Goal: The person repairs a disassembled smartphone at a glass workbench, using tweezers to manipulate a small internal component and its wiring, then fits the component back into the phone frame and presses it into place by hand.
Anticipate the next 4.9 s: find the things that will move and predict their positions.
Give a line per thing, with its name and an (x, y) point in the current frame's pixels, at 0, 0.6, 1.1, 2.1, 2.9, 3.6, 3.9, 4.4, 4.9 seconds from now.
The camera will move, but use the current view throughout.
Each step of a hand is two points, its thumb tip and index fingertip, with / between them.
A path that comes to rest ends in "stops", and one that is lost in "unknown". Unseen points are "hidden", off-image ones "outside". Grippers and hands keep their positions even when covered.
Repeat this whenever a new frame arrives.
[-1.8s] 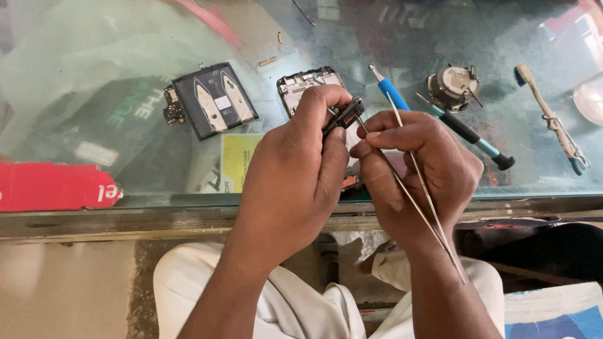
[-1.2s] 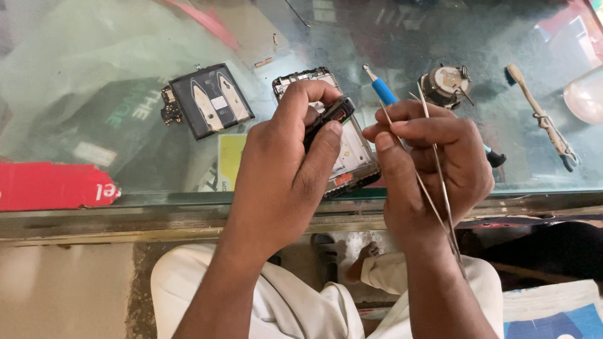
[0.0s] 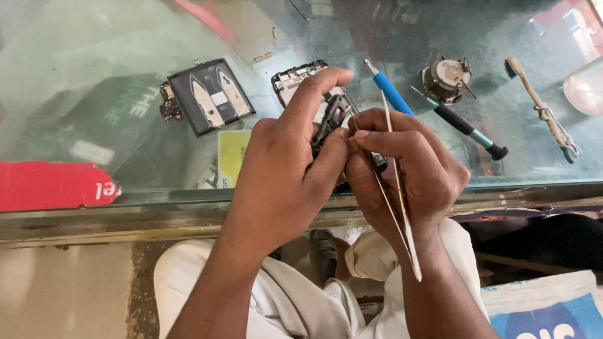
metal tweezers: (399, 193) (421, 191) (431, 183) (412, 192) (431, 191) (445, 191) stops
black plastic phone component: (330, 121) (322, 124) (298, 137) (323, 137) (322, 131) (306, 115) (309, 137) (303, 140) (315, 134)
tiny copper-coloured wire: (352, 120) (352, 120) (351, 120) (346, 135) (359, 132) (369, 138) (365, 130) (358, 137) (359, 140)
left hand: (344, 131)/(344, 73) (345, 111)/(353, 99) (341, 120)/(354, 114) (332, 140)/(341, 114) (331, 131)/(351, 107) (319, 110)/(330, 80) (351, 128)/(359, 102) (352, 140)/(347, 130) (350, 138)/(344, 123)
right hand: (350, 136)/(367, 138) (360, 139)/(376, 132) (368, 131)/(392, 120) (358, 138)/(379, 140) (372, 135)/(396, 139) (382, 136)/(410, 137) (378, 132)/(405, 143) (371, 140)/(398, 146) (374, 140)/(399, 142)

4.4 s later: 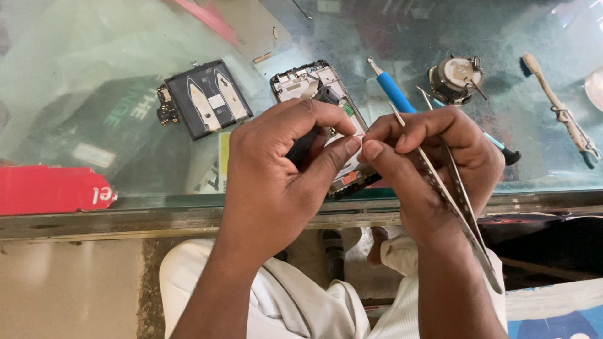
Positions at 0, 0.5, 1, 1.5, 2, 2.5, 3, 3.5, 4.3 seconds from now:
black plastic phone component: (303, 143) (316, 137) (314, 141) (322, 139) (329, 140) (332, 140) (316, 133) (323, 141) (320, 145)
left hand: (354, 143)/(348, 133) (352, 141)/(345, 126) (358, 145)/(350, 127) (362, 135)/(349, 131) (355, 144)/(353, 130) (354, 145)/(351, 128) (351, 130)/(345, 129) (353, 146)/(348, 136) (345, 149)/(344, 136)
right hand: (375, 142)/(403, 149) (379, 142)/(404, 145) (378, 136)/(405, 136) (377, 133)/(403, 135) (375, 135)/(405, 137) (372, 140)/(411, 143) (378, 133)/(421, 135) (370, 139)/(416, 142) (368, 146)/(415, 148)

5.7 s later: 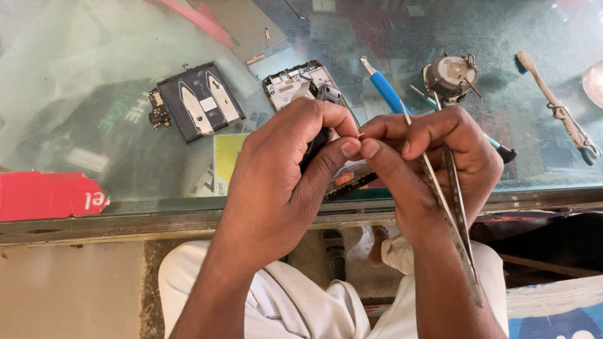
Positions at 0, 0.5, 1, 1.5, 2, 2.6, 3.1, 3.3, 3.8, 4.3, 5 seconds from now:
metal tweezers: (443, 202) (445, 200) (437, 200) (427, 203) (440, 207) (419, 207) (431, 199) (435, 206) (427, 204) (424, 207) (416, 211)
black plastic phone component: (317, 143) (314, 142) (314, 142) (314, 151) (316, 156) (310, 149) (304, 147) (303, 148) (306, 153) (303, 152) (294, 145)
tiny copper-coloured wire: (361, 135) (355, 135) (355, 135) (354, 141) (357, 147) (353, 143) (353, 145) (353, 145) (355, 146) (355, 142) (346, 137)
left hand: (354, 146)/(346, 135) (349, 136)/(341, 134) (351, 136)/(343, 134) (346, 148)/(343, 137) (353, 154)/(342, 152) (346, 146)/(342, 138) (347, 152)/(340, 146) (346, 149)/(341, 142) (356, 153)/(344, 145) (346, 150)/(342, 146) (340, 143)/(336, 144)
right hand: (376, 139)/(408, 152) (382, 131)/(416, 143) (369, 137)/(411, 138) (367, 140)/(402, 151) (377, 138)/(415, 153) (364, 140)/(402, 152) (378, 130)/(414, 142) (372, 152)/(415, 143) (367, 144)/(411, 144) (367, 146)/(410, 151) (357, 150)/(392, 162)

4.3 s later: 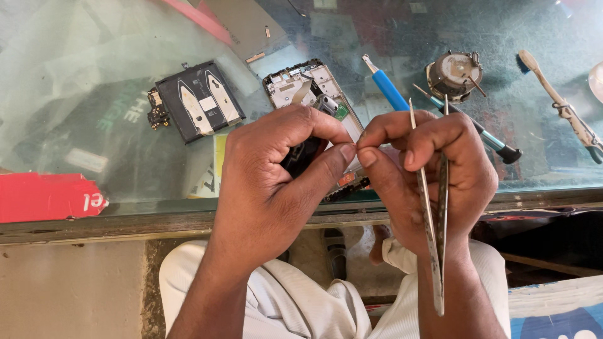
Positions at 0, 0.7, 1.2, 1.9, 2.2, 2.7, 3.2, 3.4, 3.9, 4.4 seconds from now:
metal tweezers: (427, 207) (419, 211) (440, 210) (431, 207) (430, 209) (426, 212) (421, 218) (433, 218) (460, 207) (443, 209)
left hand: (347, 150)/(344, 145) (342, 143)/(337, 144) (353, 147)/(349, 135) (345, 152)/(347, 139) (351, 158)/(342, 150) (344, 158)/(343, 147) (345, 145)/(343, 143) (336, 145)/(333, 144) (340, 151)/(337, 146) (349, 156)/(347, 144)
right hand: (369, 146)/(413, 151) (359, 149)/(394, 162) (373, 143)/(419, 148) (373, 147)/(419, 151) (370, 151)/(417, 158) (363, 158)/(407, 163) (352, 166)/(394, 177) (360, 168)/(407, 174) (387, 143)/(425, 148) (376, 144)/(418, 148)

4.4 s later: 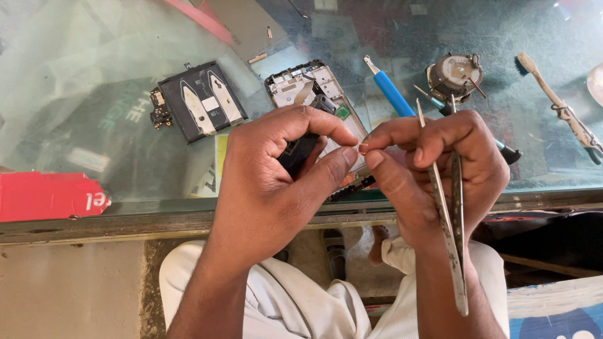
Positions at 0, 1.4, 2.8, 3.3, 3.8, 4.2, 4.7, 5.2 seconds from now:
metal tweezers: (444, 209) (428, 217) (453, 205) (449, 206) (453, 198) (437, 200) (418, 210) (455, 203)
black plastic phone component: (301, 151) (295, 150) (300, 150) (310, 155) (315, 159) (313, 156) (319, 163) (310, 158)
left hand: (350, 157)/(348, 145) (342, 149)/(342, 149) (352, 146)/(346, 144) (355, 156)/(347, 156) (357, 161)/(351, 156) (354, 158)/(350, 152) (355, 166)/(353, 159) (354, 158)/(348, 153)
right hand: (377, 145)/(419, 149) (359, 163)/(406, 171) (376, 144)/(425, 139) (379, 142)/(428, 139) (396, 130)/(442, 128) (371, 146)/(422, 143) (372, 147)/(411, 155) (395, 140)/(437, 132)

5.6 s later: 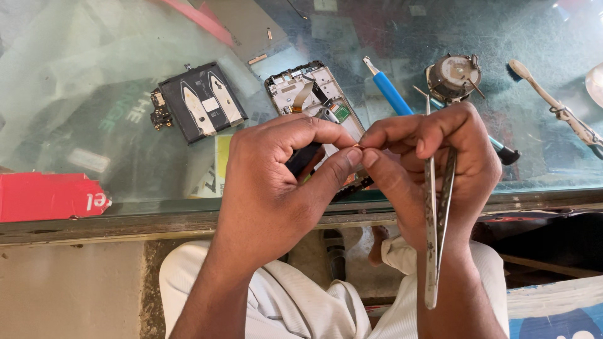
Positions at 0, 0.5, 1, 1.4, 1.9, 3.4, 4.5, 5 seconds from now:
metal tweezers: (431, 203) (427, 204) (461, 199) (467, 197) (451, 198) (429, 196) (425, 199) (426, 203)
black plastic phone component: (305, 157) (308, 152) (353, 138) (300, 150) (308, 156) (299, 156) (308, 156) (298, 145)
tiny copper-coloured wire: (358, 146) (358, 156) (381, 138) (377, 131) (364, 139) (359, 152) (354, 154) (356, 159)
left hand: (361, 151)/(355, 142) (348, 156)/(345, 150) (362, 176)/(363, 168) (349, 137)/(352, 127) (360, 151)/(359, 137) (342, 156)/(344, 143) (342, 162)/(337, 152) (326, 151)/(321, 140)
right hand: (371, 146)/(423, 142) (368, 152)/(419, 147) (394, 138)/(444, 138) (396, 133)/(449, 128) (382, 138)/(436, 131) (376, 149)/(420, 149) (370, 150)/(416, 149) (372, 155)/(413, 153)

